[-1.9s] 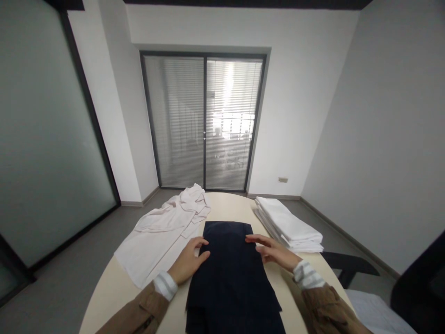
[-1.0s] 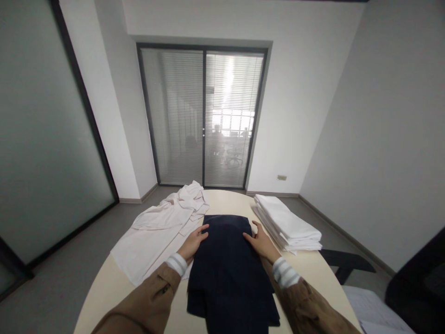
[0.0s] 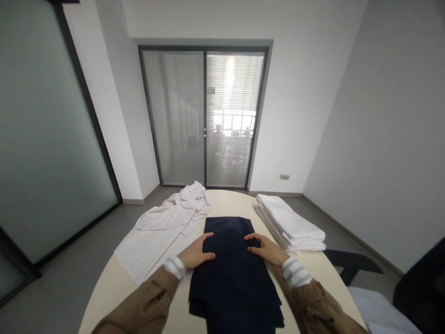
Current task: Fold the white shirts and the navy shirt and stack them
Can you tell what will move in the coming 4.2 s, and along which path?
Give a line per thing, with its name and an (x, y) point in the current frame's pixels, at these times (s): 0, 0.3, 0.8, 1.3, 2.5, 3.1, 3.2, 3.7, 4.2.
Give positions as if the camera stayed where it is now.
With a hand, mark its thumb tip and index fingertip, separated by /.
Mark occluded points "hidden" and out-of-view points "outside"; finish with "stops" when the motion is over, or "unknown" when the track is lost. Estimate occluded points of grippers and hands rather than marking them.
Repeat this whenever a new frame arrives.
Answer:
navy shirt: (232, 268) (232, 269) (232, 269) (232, 268) (233, 261) (234, 257) (234, 256) (234, 258) (233, 253)
left hand: (214, 256)/(214, 233) (211, 248)/(209, 232) (211, 250)/(213, 243) (223, 282)/(228, 253) (211, 257)/(215, 244) (212, 270)/(216, 248) (212, 265)/(215, 245) (216, 266)/(215, 237) (217, 252)/(212, 235)
right hand: (248, 249)/(244, 239) (247, 244)/(244, 233) (245, 233)/(245, 225) (238, 253)/(236, 235) (247, 245)/(247, 237) (249, 253)/(248, 238) (248, 249)/(250, 235) (255, 275)/(245, 244) (255, 255)/(250, 244)

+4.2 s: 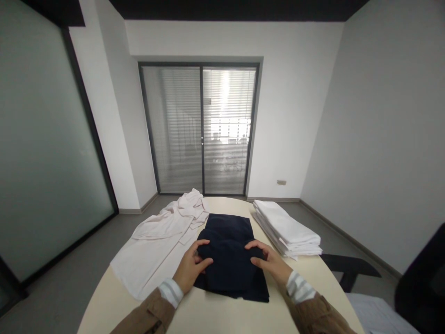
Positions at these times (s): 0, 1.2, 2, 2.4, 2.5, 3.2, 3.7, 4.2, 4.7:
navy shirt: (230, 259) (230, 256) (230, 257) (230, 257) (230, 257) (229, 254) (229, 264) (233, 272) (231, 271)
left hand: (214, 258)/(209, 242) (208, 259)/(210, 241) (205, 262)/(213, 253) (205, 263)/(215, 254) (205, 261)/(217, 251) (217, 298)/(223, 286) (220, 288)/(224, 288) (220, 318)/(236, 279) (221, 260)/(225, 244)
right hand: (252, 260)/(247, 250) (247, 260)/(244, 246) (250, 278)/(236, 258) (252, 265)/(241, 258) (252, 263)/(241, 257) (242, 304)/(236, 280) (242, 324)/(224, 278) (223, 252)/(221, 236) (224, 250)/(224, 233)

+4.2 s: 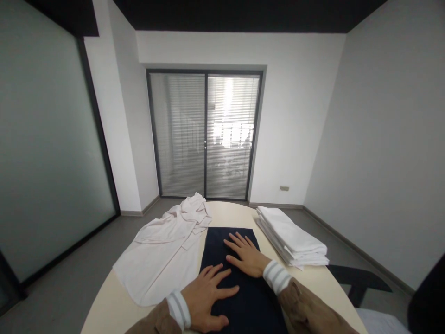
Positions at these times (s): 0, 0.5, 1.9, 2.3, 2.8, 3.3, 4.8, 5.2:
navy shirt: (236, 280) (234, 280) (230, 275) (234, 275) (233, 273) (233, 271) (234, 276) (229, 276)
left hand: (224, 330)/(240, 288) (225, 267)/(228, 251) (206, 242)/(204, 235) (215, 252)/(213, 230) (210, 257)/(217, 241) (211, 244)/(213, 241) (224, 279)/(229, 254) (226, 278)/(224, 252)
right hand: (227, 259)/(224, 242) (227, 258)/(227, 239) (244, 248)/(244, 234) (247, 248)/(246, 236) (251, 256)/(246, 248) unknown

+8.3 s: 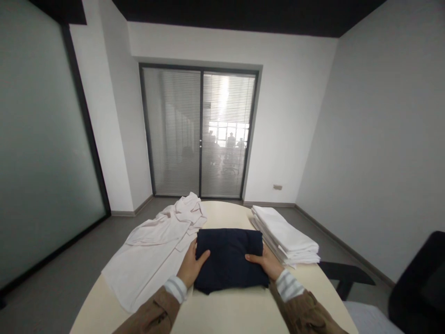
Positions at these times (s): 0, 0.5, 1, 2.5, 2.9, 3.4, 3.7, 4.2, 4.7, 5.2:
navy shirt: (230, 259) (263, 206) (285, 224) (287, 227) stops
white collared shirt: (154, 249) (154, 249) (154, 249) (170, 254) (192, 271) (198, 274) (203, 275) (209, 274) (211, 276) (205, 272)
left hand: (211, 250)/(204, 236) (208, 248)/(204, 242) (209, 251)/(205, 243) (193, 262)/(190, 248) (209, 269)/(211, 269) (182, 243)/(184, 245) (156, 232)/(157, 233) (199, 281)/(205, 259) (194, 261)/(196, 249) (187, 254)/(185, 238)
right hand: (247, 256)/(244, 242) (275, 213)/(279, 205) (294, 224)/(321, 233) (218, 268)/(214, 253) (221, 282)/(217, 254) (229, 297)/(226, 253) (244, 296)/(237, 256) (246, 278)/(243, 260) (240, 294)/(237, 272) (220, 262)/(220, 242)

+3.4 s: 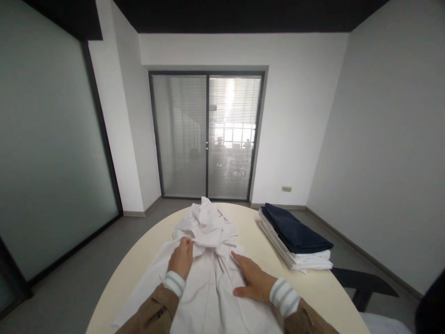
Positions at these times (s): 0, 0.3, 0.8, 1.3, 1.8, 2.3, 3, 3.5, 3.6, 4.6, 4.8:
white collared shirt: (205, 274) (210, 275) (216, 275) (218, 276) (212, 271) (211, 270) (212, 278) (212, 275) (213, 273) (212, 265) (213, 264)
left hand: (190, 243)/(191, 245) (165, 232)/(166, 233) (206, 282)/(212, 260) (202, 261)/(203, 250) (194, 255)/(193, 239) (189, 251)/(187, 244) (187, 256)/(188, 242) (188, 256)/(188, 243) (188, 256)/(188, 243) (192, 245)/(191, 236) (194, 245)/(195, 244)
right hand: (236, 298)/(233, 255) (251, 298)/(244, 258) (253, 281)/(250, 262) (247, 296)/(244, 274) (227, 263)/(227, 243) (234, 253)/(238, 241) (231, 245)/(232, 243) (225, 241)/(222, 232) (231, 231)/(227, 224) (232, 235)/(237, 227) (232, 237)/(236, 228)

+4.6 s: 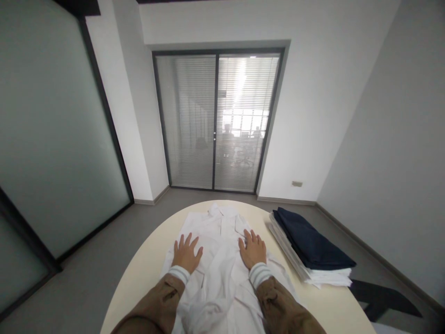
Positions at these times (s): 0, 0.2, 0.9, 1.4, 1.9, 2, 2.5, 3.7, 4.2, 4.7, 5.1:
white collared shirt: (220, 275) (221, 275) (219, 282) (220, 291) (219, 294) (219, 293) (221, 290) (217, 278) (217, 280) (217, 276) (214, 273)
left hand: (199, 248)/(198, 238) (201, 251)/(203, 248) (197, 288)/(199, 284) outside/(200, 332) (189, 322)/(196, 315) (189, 316)/(196, 306) (191, 298)/(196, 277) (184, 288)/(185, 284) (189, 289)/(184, 268) (190, 273)/(192, 253) (195, 266)/(192, 248)
right hand: (241, 240)/(246, 231) (240, 242)/(245, 232) (250, 244)/(253, 234) (258, 262)/(256, 249) (266, 261)/(262, 253) (267, 258)/(262, 253) (262, 240)/(260, 236) (255, 224)/(258, 217) (246, 246)/(253, 236) (235, 229)/(240, 222) (228, 224)/(233, 216)

